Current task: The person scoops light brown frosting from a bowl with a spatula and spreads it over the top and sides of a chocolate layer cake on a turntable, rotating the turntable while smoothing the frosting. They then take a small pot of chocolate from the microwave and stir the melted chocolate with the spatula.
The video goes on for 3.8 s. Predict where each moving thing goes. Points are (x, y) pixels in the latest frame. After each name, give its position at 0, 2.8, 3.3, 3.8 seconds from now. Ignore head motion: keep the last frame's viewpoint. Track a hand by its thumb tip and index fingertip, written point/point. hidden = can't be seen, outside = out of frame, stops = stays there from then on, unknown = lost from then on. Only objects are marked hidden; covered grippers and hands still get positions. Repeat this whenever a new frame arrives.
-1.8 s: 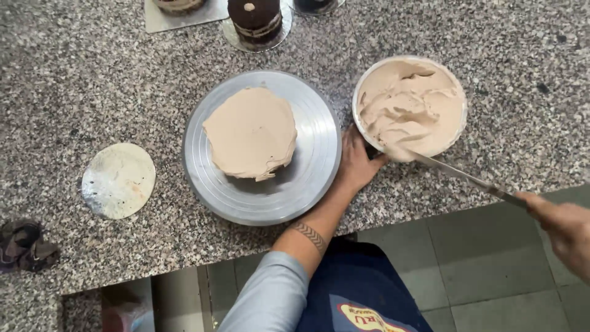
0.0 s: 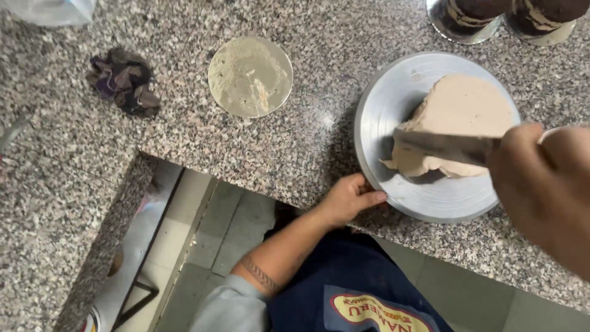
long metal spatula with black handle: (475, 150) (583, 279) (538, 239) (453, 165)
round silver cake turntable: (439, 137) (401, 140) (432, 143) (435, 144)
cake with light brown frosting: (456, 126) (408, 129) (450, 131) (451, 136)
left hand: (383, 197)/(385, 187) (328, 165)/(330, 168) (359, 166)/(356, 164) (383, 206)/(384, 189)
right hand: (527, 179)/(518, 146) outside unknown

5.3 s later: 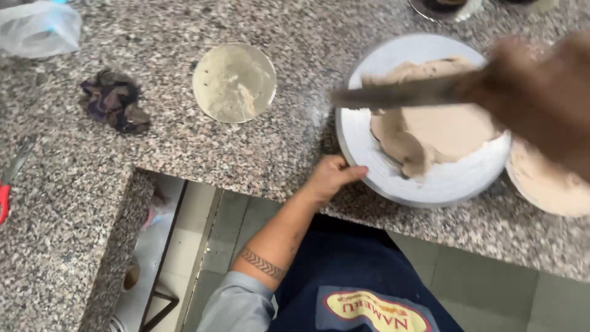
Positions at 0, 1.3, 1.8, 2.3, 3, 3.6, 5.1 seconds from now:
long metal spatula with black handle: hidden hidden hidden (406, 126) (410, 140) (394, 140) (425, 157)
round silver cake turntable: (424, 121) (359, 110) (383, 126) (398, 122) (398, 129) (395, 124) (395, 121)
cake with light brown frosting: (433, 115) (356, 98) (388, 118) (409, 109) (412, 124) (408, 115) (408, 112)
left hand: (361, 169)/(365, 166) (460, 189)/(457, 147) (348, 212)/(358, 199) (342, 178)/(347, 166) (355, 196)/(359, 183) (348, 188)/(352, 177) (324, 164)/(320, 164)

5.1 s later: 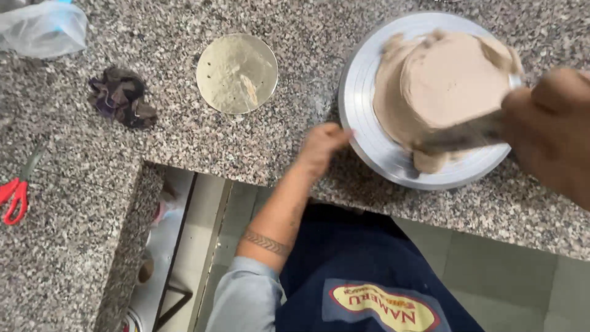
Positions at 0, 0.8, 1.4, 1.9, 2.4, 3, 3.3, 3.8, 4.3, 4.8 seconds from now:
long metal spatula with black handle: (484, 132) (491, 137) (527, 196) (535, 237) (538, 212) (497, 168) (503, 171) (535, 177) (519, 242) (499, 223)
round silver cake turntable: (430, 101) (434, 104) (414, 98) (387, 101) (382, 97) (386, 103) (392, 100) (373, 97) (376, 98) (386, 106)
cake with light brown frosting: (444, 90) (449, 90) (424, 87) (390, 88) (380, 85) (385, 90) (393, 87) (373, 83) (375, 85) (385, 96)
left hand: (356, 149)/(351, 150) (383, 172)/(385, 139) (329, 137)/(357, 127) (305, 88)/(328, 80) (318, 60)/(331, 58) (329, 139)/(337, 135) (397, 226)/(404, 199) (390, 226)/(397, 217) (396, 233)/(403, 226) (313, 123)/(334, 114)
right hand: (511, 129)/(499, 105) (542, 142)/(534, 125) (554, 116)/(550, 95) (526, 268)/(536, 257) (539, 243)/(551, 231) (503, 193)/(512, 169) (512, 195)/(518, 172) (523, 215)/(540, 194) (523, 280)/(527, 259) (506, 249)/(519, 230)

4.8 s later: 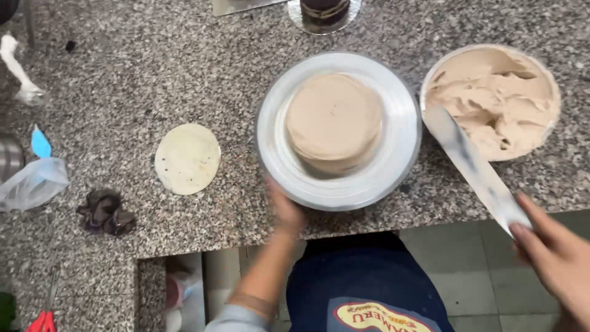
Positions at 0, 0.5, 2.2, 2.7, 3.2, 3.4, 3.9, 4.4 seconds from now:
long metal spatula with black handle: (498, 200) (450, 161) (522, 185) (563, 176) (447, 139) (484, 139) (430, 143) (449, 171)
round silver cake turntable: (338, 131) (336, 128) (325, 133) (330, 132) (345, 126) (339, 123) (341, 129) (343, 127)
cake with light brown frosting: (334, 122) (334, 118) (321, 122) (327, 121) (345, 111) (337, 108) (340, 117) (345, 114)
left hand: (270, 181)/(287, 163) (343, 202)/(350, 196) (337, 219)/(332, 195) (343, 216)/(338, 191) (310, 193)/(315, 185) (316, 208)/(325, 203) (319, 215)/(331, 207) (317, 209)/(327, 196)
right hand: (517, 227)/(522, 199) (467, 190)/(471, 162) (548, 233)/(541, 203) outside (502, 176)/(478, 156) (506, 184)/(492, 148) (485, 183)/(460, 152) (498, 214)/(482, 184)

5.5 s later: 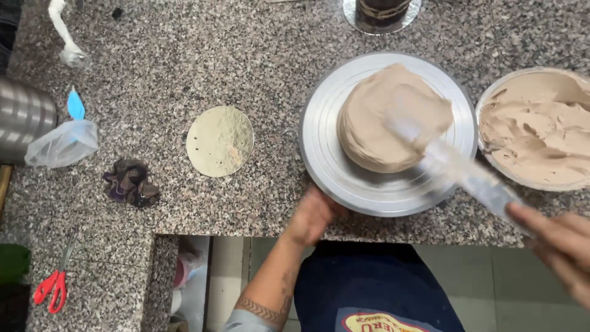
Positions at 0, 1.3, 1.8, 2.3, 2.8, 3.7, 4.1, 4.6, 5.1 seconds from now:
long metal spatula with black handle: (489, 192) (478, 197) (496, 212) (572, 277) (536, 267) (486, 216) (458, 233) (452, 236) (447, 239)
round silver cake turntable: (388, 134) (386, 133) (372, 131) (377, 139) (379, 129) (398, 142) (402, 146) stops
cake with light brown frosting: (394, 119) (391, 118) (372, 117) (376, 130) (376, 118) (398, 129) (403, 133) stops
left hand: (335, 212)/(350, 192) (410, 258)/(413, 232) (350, 214)/(350, 201) (365, 227)/(371, 215) (282, 134)/(309, 133) (467, 275)/(518, 301) (459, 309)/(481, 319) (455, 319)/(476, 322) (453, 320)/(471, 320)
right hand: (536, 248)/(514, 208) (510, 244)/(496, 205) (515, 263)/(506, 230) (567, 329)/(582, 299) (542, 314)/(542, 296) (501, 252)/(459, 215) (485, 247)/(422, 223) (473, 250)/(418, 227) (466, 253)/(414, 232)

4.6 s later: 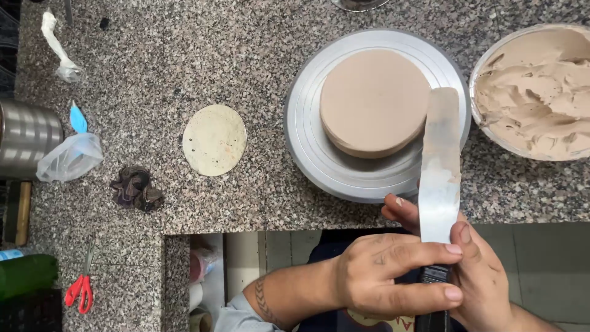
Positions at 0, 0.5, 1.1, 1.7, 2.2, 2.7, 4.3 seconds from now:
long metal spatula with black handle: (439, 207) (434, 211) (430, 214) (482, 185) (537, 248) (513, 150) outside
cake with light brown frosting: (375, 103) (374, 101) (375, 95) (373, 93) (367, 102) (369, 98) (363, 97)
left hand: (439, 294)/(457, 295) (437, 295)/(453, 293) (429, 299)/(452, 290) (448, 268)/(478, 281) (270, 144)/(280, 138) (285, 146)/(302, 148) (374, 196)/(372, 184)
right hand: (465, 220)/(410, 202) (458, 224)/(406, 207) (455, 224)/(401, 211) (494, 213)/(454, 195) (534, 280)/(529, 277) (530, 180)/(545, 146) (577, 273)/outside

